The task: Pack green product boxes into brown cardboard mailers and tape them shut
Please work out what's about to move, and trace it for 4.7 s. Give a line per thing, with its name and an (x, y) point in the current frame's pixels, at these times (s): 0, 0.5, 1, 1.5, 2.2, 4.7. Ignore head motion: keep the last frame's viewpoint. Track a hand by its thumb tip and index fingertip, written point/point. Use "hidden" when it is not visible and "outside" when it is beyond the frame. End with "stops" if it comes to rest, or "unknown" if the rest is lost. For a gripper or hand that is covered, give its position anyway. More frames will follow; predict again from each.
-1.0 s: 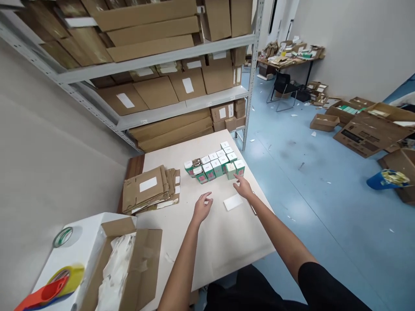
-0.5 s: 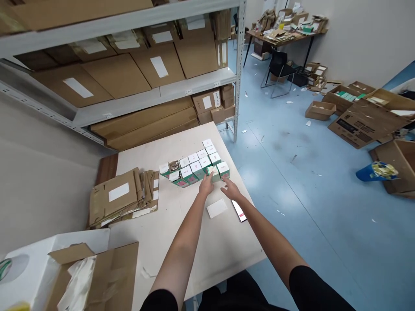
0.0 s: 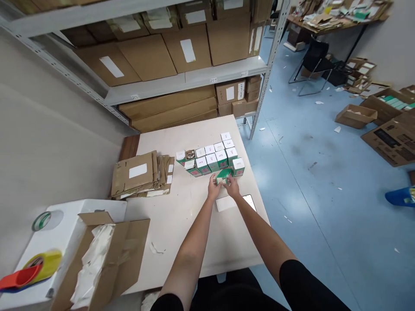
green product box with white top: (223, 177) (196, 200) (186, 226) (178, 245) (172, 261) (168, 265)
left hand: (221, 182)/(217, 174) (194, 213)/(194, 204) unknown
right hand: (225, 183)/(227, 178) (200, 210)/(202, 205) (193, 235)/(195, 222) (184, 251)/(191, 237) (181, 264)/(181, 248) (167, 257)/(174, 246)

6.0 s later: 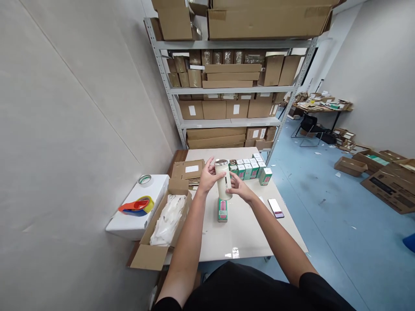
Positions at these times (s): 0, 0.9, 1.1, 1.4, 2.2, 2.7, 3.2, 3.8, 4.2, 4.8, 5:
green product box with white top: (222, 210) (222, 210) (222, 210) (222, 210) (222, 210) (222, 210) (222, 210) (222, 210) (224, 206) (228, 215) (230, 219)
cream tumbler with metal rim: (223, 180) (223, 176) (221, 175) (222, 176) (226, 178) (235, 181) (234, 194) (233, 190) (236, 192) (227, 187) (232, 192)
left hand: (225, 173)/(214, 156) (225, 167)/(212, 153) (225, 169)/(210, 155) (225, 168)/(207, 153) (228, 173)/(215, 158) (239, 175)/(225, 161) (237, 191)/(226, 177) (224, 190)/(222, 183) (226, 196)/(224, 192) (225, 212)/(225, 208) (228, 216)/(227, 211)
right hand: (226, 190)/(226, 170) (222, 189)/(231, 167) (220, 191)/(230, 168) (220, 191)/(233, 168) (225, 193)/(236, 170) (234, 195)/(243, 173) (238, 187)/(239, 174) (233, 186)/(236, 181) (235, 188)/(241, 186) (228, 182)/(235, 180) (233, 189)/(239, 185)

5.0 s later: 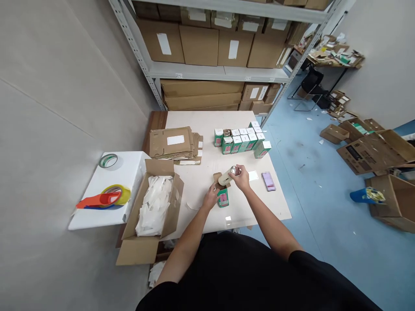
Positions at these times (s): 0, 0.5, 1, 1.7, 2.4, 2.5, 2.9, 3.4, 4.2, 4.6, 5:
green product box with white top: (222, 196) (225, 194) (223, 197) (222, 199) (223, 202) (223, 201) (220, 195) (205, 175) stops
cream tumbler with metal rim: (228, 175) (231, 187) (224, 197) hidden hidden hidden hidden hidden hidden hidden hidden
left hand: (221, 196)/(221, 191) (225, 199)/(226, 193) (214, 204)/(213, 195) (220, 200)/(220, 192) (221, 207)/(223, 201) (222, 207)/(223, 201) (218, 200)/(220, 193) unknown
right hand: (229, 172)/(236, 166) (230, 188)/(233, 179) (226, 202)/(223, 192) (228, 208)/(226, 198) (229, 204)/(227, 200) (229, 205)/(227, 201) (226, 198)/(224, 194) (209, 180)/(206, 171) (222, 188)/(221, 178) (202, 201)/(197, 197) (125, 212)/(121, 202)

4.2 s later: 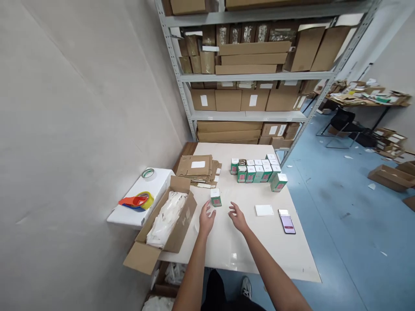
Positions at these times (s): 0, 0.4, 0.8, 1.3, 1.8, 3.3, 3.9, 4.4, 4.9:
orange and blue tape dispenser with yellow roll: (137, 202) (137, 202) (139, 206) (144, 200) (212, 204) (268, 241) stops
left hand: (215, 210)/(209, 201) (186, 216)/(183, 208) (118, 238)/(115, 230) (98, 244)/(99, 237) (169, 208)/(167, 203) (185, 190)/(184, 186) (186, 172)/(186, 170) (184, 172)/(180, 171) (181, 163)/(182, 161)
right hand: (230, 213)/(230, 203) (207, 221)/(204, 216) (147, 215)/(147, 205) (146, 209)/(143, 206) (213, 215)/(212, 211) (212, 195)/(212, 189) (200, 175)/(201, 169) (202, 180)/(204, 175) (204, 173)/(207, 172)

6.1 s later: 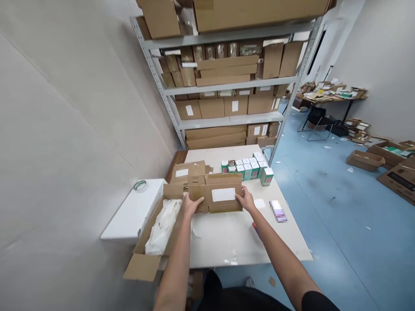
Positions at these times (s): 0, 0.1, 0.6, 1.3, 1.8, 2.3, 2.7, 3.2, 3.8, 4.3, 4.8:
orange and blue tape dispenser with yellow roll: (255, 227) (255, 227) (255, 227) (255, 227) (255, 227) (255, 227) (255, 227) (255, 227) (255, 227) (265, 230) (270, 237)
brown cardboard mailer with white label: (215, 193) (218, 201) (222, 218) (222, 218) (223, 220) (223, 219) (225, 221) (229, 227) (229, 222) stops
left hand: (202, 198)/(193, 192) (207, 206)/(196, 198) (214, 230)/(203, 208) (213, 224)/(213, 214) (214, 221)/(208, 202) (215, 223)/(213, 212) (216, 226)/(215, 213) (223, 230)/(222, 218) (223, 229)/(219, 219) stops
right hand: (237, 196)/(238, 188) (239, 203)/(240, 195) (236, 226)/(238, 215) (231, 228)/(235, 217) (233, 222)/(244, 211) (230, 225)/(238, 215) (230, 232)/(241, 220) (234, 237)/(246, 226) (238, 233)/(245, 220) (262, 237)/(263, 232) (267, 243)/(269, 237)

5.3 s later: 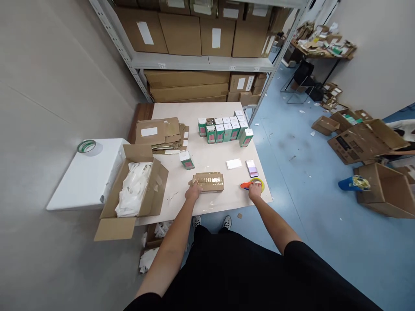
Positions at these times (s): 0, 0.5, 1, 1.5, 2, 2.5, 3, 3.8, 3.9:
orange and blue tape dispenser with yellow roll: (252, 185) (231, 166) (215, 181) (215, 180) (212, 179) (210, 176) stops
left hand: (201, 188)/(197, 181) (201, 188)/(197, 181) (202, 188)/(197, 182) (209, 186)/(208, 173) (209, 175)/(209, 176) (203, 172)/(201, 171) (188, 166)/(196, 172) (192, 170)/(197, 173) (193, 172)/(197, 174)
right hand: (250, 190)/(250, 186) (230, 173)/(231, 170) (213, 189)/(214, 182) (212, 188)/(213, 182) (212, 187)/(212, 181) (213, 183)/(211, 175) (210, 182)/(207, 172) (208, 178)/(210, 174) (209, 179)/(210, 174)

